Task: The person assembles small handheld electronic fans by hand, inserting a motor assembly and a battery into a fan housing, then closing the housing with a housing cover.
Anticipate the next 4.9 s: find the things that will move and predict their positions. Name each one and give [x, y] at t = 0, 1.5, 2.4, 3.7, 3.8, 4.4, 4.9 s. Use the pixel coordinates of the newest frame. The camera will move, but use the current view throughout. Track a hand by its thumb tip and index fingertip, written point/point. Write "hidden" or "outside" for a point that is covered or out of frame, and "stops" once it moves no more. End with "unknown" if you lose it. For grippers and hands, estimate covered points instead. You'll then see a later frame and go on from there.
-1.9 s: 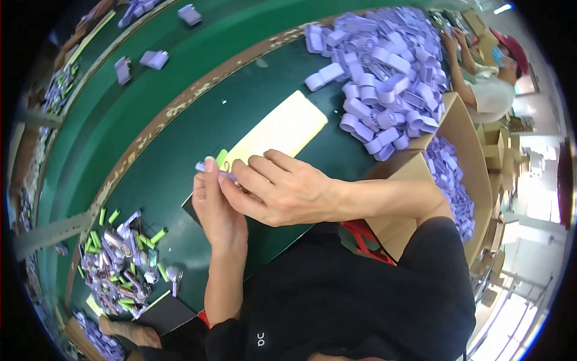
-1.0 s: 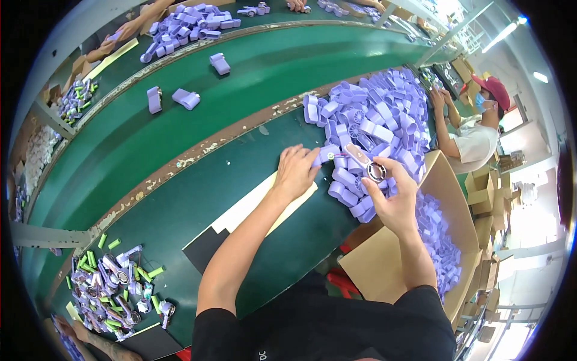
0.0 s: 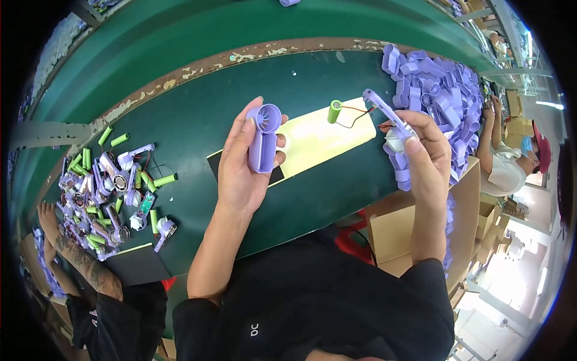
purple fan housing: [264, 137] [286, 132] [289, 136] [273, 133] [234, 126] [221, 137] [229, 135]
purple cover with motor assembly: [393, 120] [336, 130] [312, 144] [296, 143] [258, 127] [242, 128] [249, 126]
green battery: [334, 112] [288, 143] [287, 148] [271, 146] [235, 137] [227, 147] [233, 145]
small black foam pad: hidden hidden hidden hidden hidden [266, 154] [276, 167]
left hand: [247, 119]/[265, 105] [290, 146]/[292, 115] [290, 149]/[293, 124] [274, 154]/[266, 119] [243, 144]/[235, 111] [232, 151]/[207, 123] [239, 151]/[213, 121]
right hand: [407, 140]/[397, 114] [345, 148]/[347, 126] [331, 160]/[331, 130] [309, 139]/[314, 126] [307, 139]/[309, 124] [273, 158]/[271, 145] [282, 168]/[288, 163]

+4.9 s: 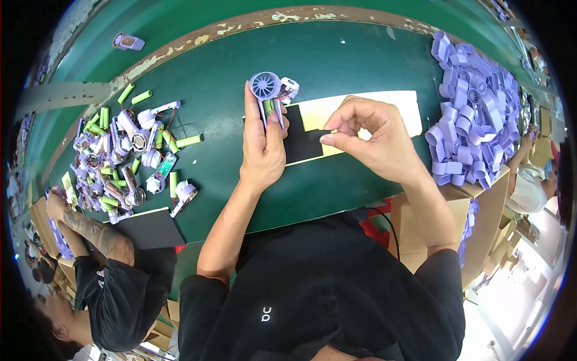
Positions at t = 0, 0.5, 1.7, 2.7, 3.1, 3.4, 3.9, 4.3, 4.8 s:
purple fan housing: [267, 96] [303, 102] [312, 99] [308, 107] [297, 101] [305, 91] [317, 98] [306, 103] [305, 111]
purple cover with motor assembly: [288, 89] hidden hidden hidden [322, 92] [334, 89] [347, 102] [334, 114] [332, 117]
green battery: [269, 107] [307, 117] hidden hidden hidden hidden [317, 108] hidden hidden
small black foam pad: [317, 136] [315, 131] [318, 127] hidden hidden [307, 116] [317, 121] [306, 121] [300, 127]
left hand: [275, 114]/[249, 81] [305, 135]/[282, 81] [313, 136]/[295, 89] [312, 134]/[290, 89] [305, 124]/[289, 82] [306, 123]/[297, 76] [328, 139]/[320, 84] [313, 121]/[306, 93] [305, 129]/[313, 101]
right hand: [324, 139]/[331, 134] [336, 129]/[334, 125] [334, 126]/[333, 128] [335, 124]/[328, 121] [312, 121]/[313, 117] [323, 130]/[316, 107] [384, 128]/[431, 65] [363, 138]/[372, 86] [346, 113]/[317, 126]

